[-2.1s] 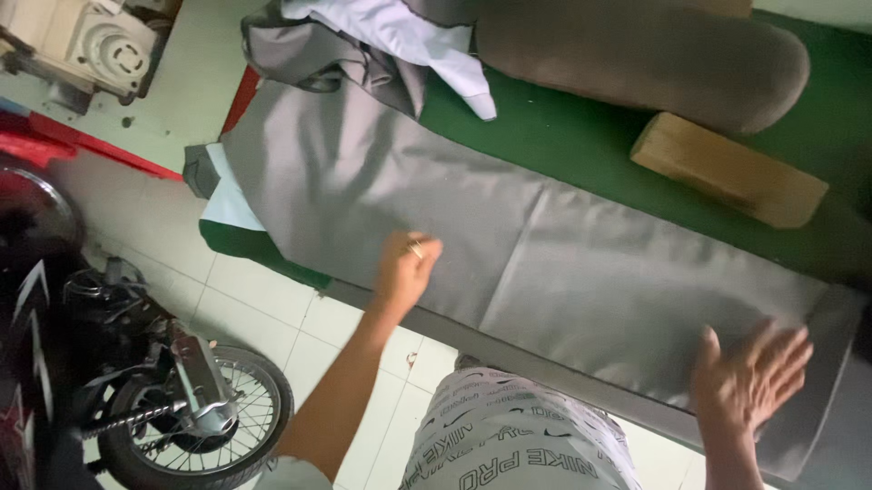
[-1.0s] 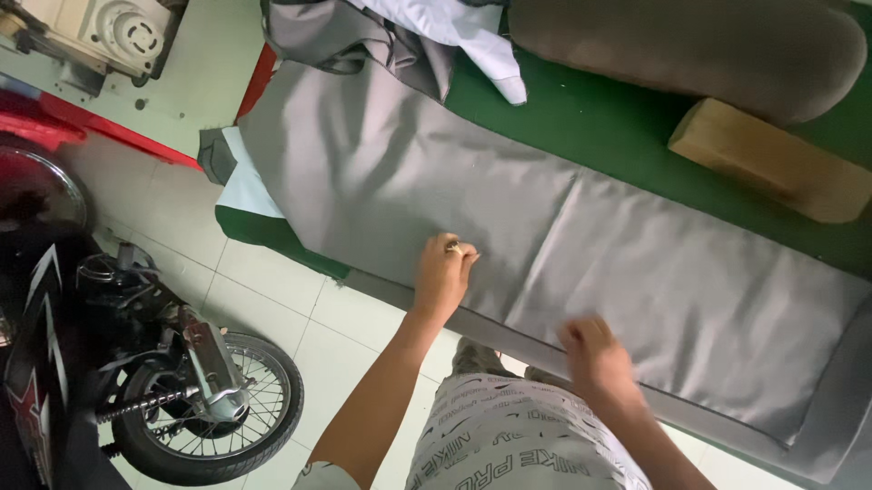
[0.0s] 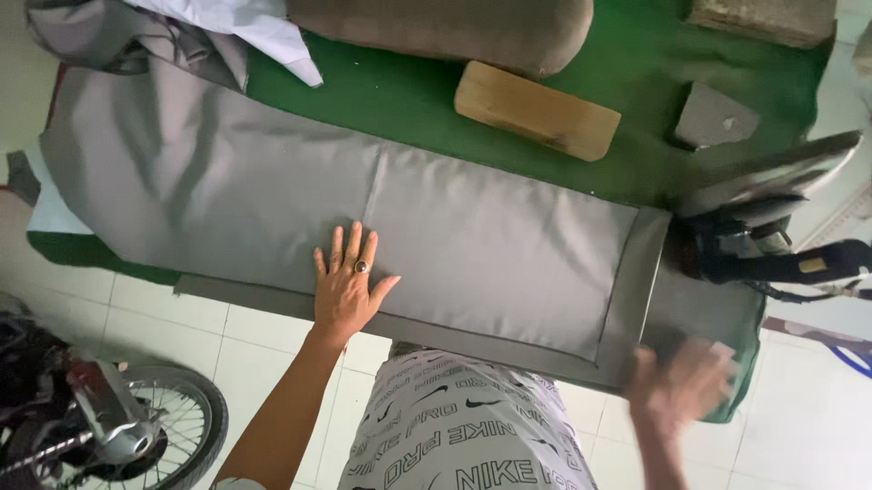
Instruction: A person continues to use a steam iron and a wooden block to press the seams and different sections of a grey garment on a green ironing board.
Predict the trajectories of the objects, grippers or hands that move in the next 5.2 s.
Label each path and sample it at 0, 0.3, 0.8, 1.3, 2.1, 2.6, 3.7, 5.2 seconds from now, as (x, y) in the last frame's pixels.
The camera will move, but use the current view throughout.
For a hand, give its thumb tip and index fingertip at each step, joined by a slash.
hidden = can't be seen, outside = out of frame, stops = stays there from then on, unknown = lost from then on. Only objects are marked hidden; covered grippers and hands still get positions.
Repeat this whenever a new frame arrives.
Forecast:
steam iron: (770, 225) (725, 227) (494, 295) (269, 242) (393, 273) (455, 291) (355, 257) (452, 263)
left hand: (397, 284)/(373, 240) (465, 359)/(454, 311) (224, 245)/(213, 215) (178, 236)/(184, 210) (242, 239)/(233, 195) (245, 237)/(233, 195) (235, 240)/(229, 203) (500, 396)/(502, 388)
right hand: (646, 350)/(702, 334) (741, 240)/(745, 240) (423, 280)/(471, 284) (117, 264)/(187, 256) (315, 232)/(359, 249) (389, 239)/(419, 279) (259, 218)/(309, 240) (360, 296)/(408, 267)

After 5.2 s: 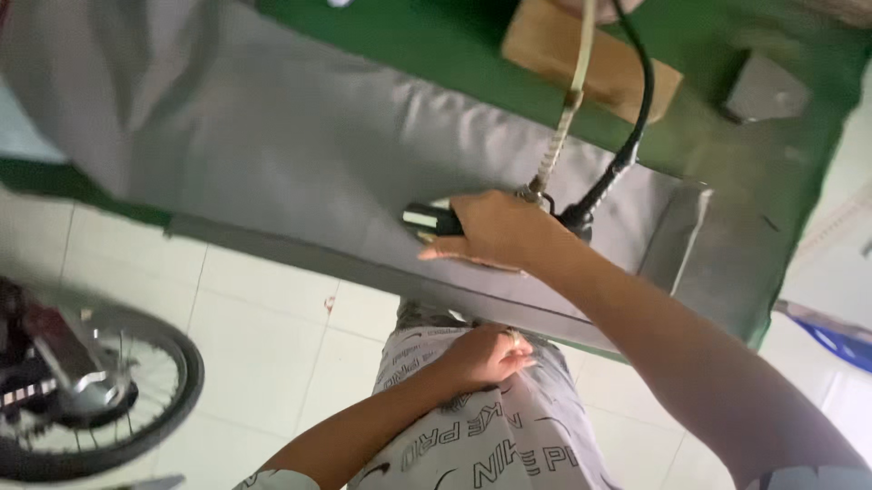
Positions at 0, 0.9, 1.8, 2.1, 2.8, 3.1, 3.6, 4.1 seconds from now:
steam iron: (493, 231) (546, 320) (589, 328) (632, 350) (492, 312) (341, 248) (356, 174) (552, 255)
grey trousers: (327, 157) (380, 171) (375, 187) (335, 167) stops
left hand: (533, 370)/(532, 362) (609, 313)/(579, 314) (627, 349)/(618, 360) (566, 361)/(567, 369) (304, 235)/(268, 207) (238, 190)/(209, 148) (280, 185)/(268, 139) (289, 182)/(271, 135)
right hand: (418, 260)/(461, 232) (488, 328)/(542, 308) (545, 333)/(580, 314) (588, 357)/(621, 343) (432, 304)/(472, 290) (273, 259)/(331, 254) (300, 146)/(354, 170) (545, 218)/(575, 248)

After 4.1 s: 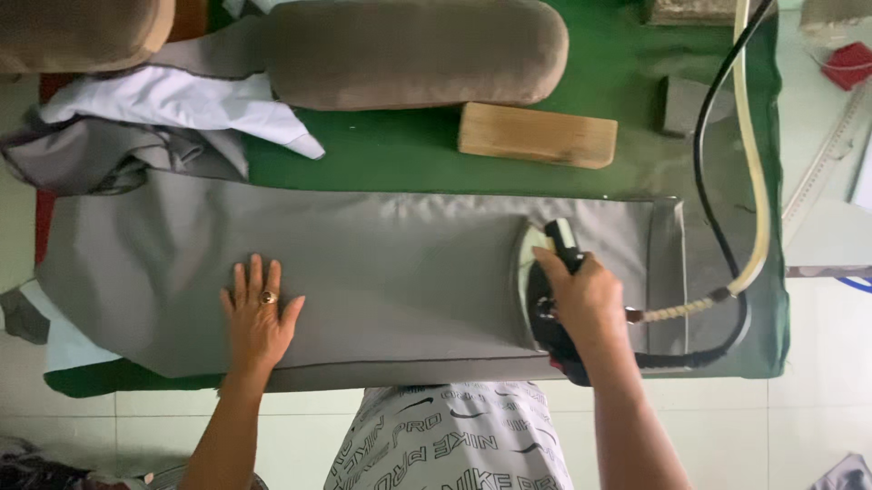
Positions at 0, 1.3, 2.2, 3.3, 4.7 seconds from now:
steam iron: (556, 297) (532, 335) (150, 398) (581, 334) (689, 276)
left hand: (303, 306)/(276, 270) (302, 306)/(274, 271) (149, 361)/(133, 349) (128, 346)/(139, 366) (350, 328)/(300, 306)
right hand: (538, 266)/(575, 283) (530, 329)/(558, 330) (165, 437)/(206, 406) (598, 307)/(631, 347) (653, 256)/(680, 265)

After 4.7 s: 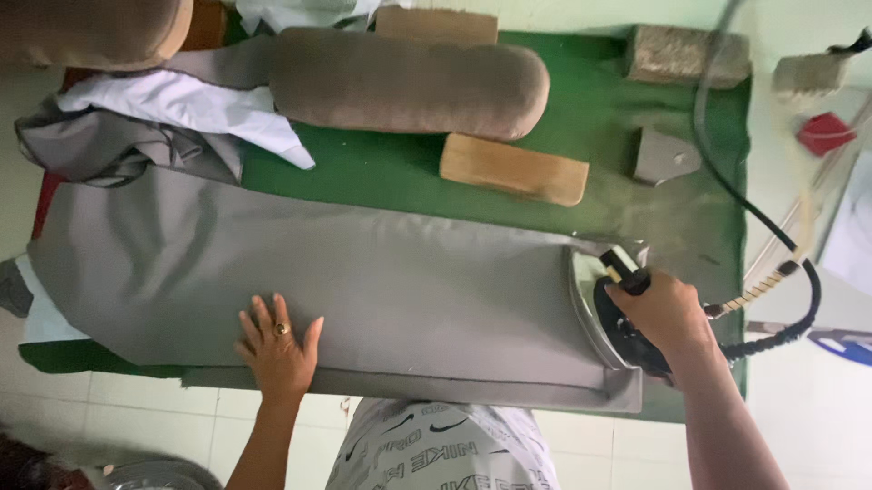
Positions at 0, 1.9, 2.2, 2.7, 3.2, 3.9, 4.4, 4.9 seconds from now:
steam iron: (623, 308) hidden (629, 222) (629, 222) (598, 274) (116, 314) (170, 286) (256, 296)
grey trousers: (307, 279) (339, 340) (299, 340) stops
left hand: (320, 331)/(275, 304) (81, 398)/(60, 406) (230, 318)/(212, 295) (215, 299)/(190, 268) (377, 349)/(358, 306) (198, 297)/(190, 271) (206, 298)/(189, 269) (241, 304)/(216, 279)

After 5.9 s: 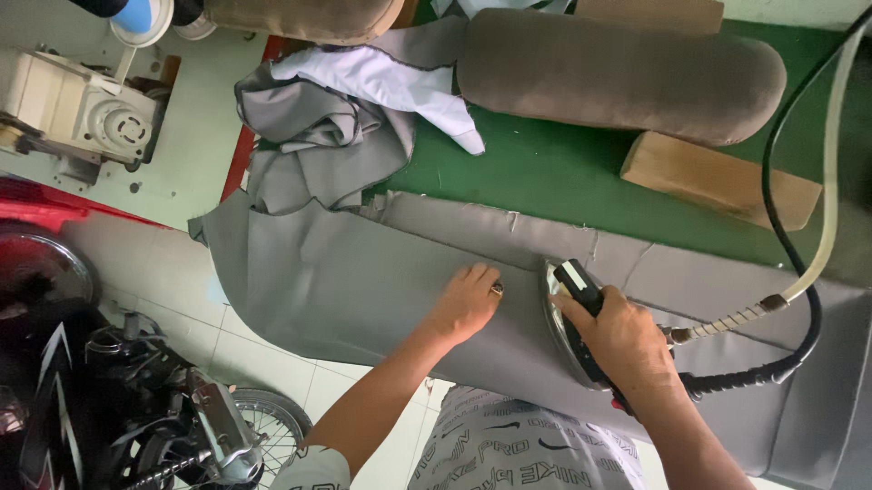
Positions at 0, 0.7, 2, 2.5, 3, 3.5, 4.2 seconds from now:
steam iron: (595, 333) (566, 339) (535, 300) outside outside outside outside
light wooden pressing block: (719, 181) (719, 181) (719, 181) (719, 181) (695, 182) (470, 280) (577, 304)
left hand: (497, 298)/(494, 300) (420, 385)/(409, 401) (395, 254)/(396, 228) (702, 215)/(770, 163) (705, 219)/(718, 160) (465, 307)/(494, 283) (584, 338)/(617, 313)
right hand: (557, 306)/(601, 311) (545, 324)/(591, 336) (475, 305)/(517, 310) (673, 329)/(709, 352) (766, 317)/(787, 349) (790, 314)/(803, 362) (783, 312)/(800, 362)

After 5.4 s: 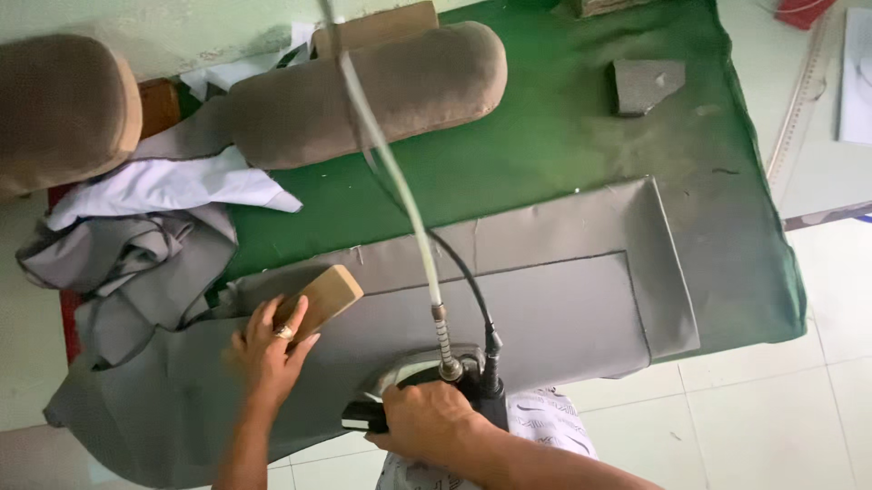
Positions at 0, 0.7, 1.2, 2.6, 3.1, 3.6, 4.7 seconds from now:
steam iron: (429, 397) (576, 266) (363, 352) (374, 375) (404, 338) (393, 334) (220, 334)
light wooden pressing block: (302, 314) (460, 365) (238, 408) (268, 435) stops
grey trousers: (327, 374) (327, 374) (327, 374) (327, 374) (335, 343) (322, 333) (278, 374)
left hand: (315, 342)/(306, 309) (464, 383)/(490, 369) (268, 410)/(229, 404) (293, 458)/(272, 424) (226, 298)/(234, 312) (248, 287)/(246, 293) (236, 383)/(233, 376)
right hand: (369, 442)/(402, 417) (542, 276)/(575, 260) (319, 391)/(357, 360) (348, 413)/(384, 377) (386, 350)/(424, 328) (372, 351)/(414, 328) (162, 367)/(224, 348)

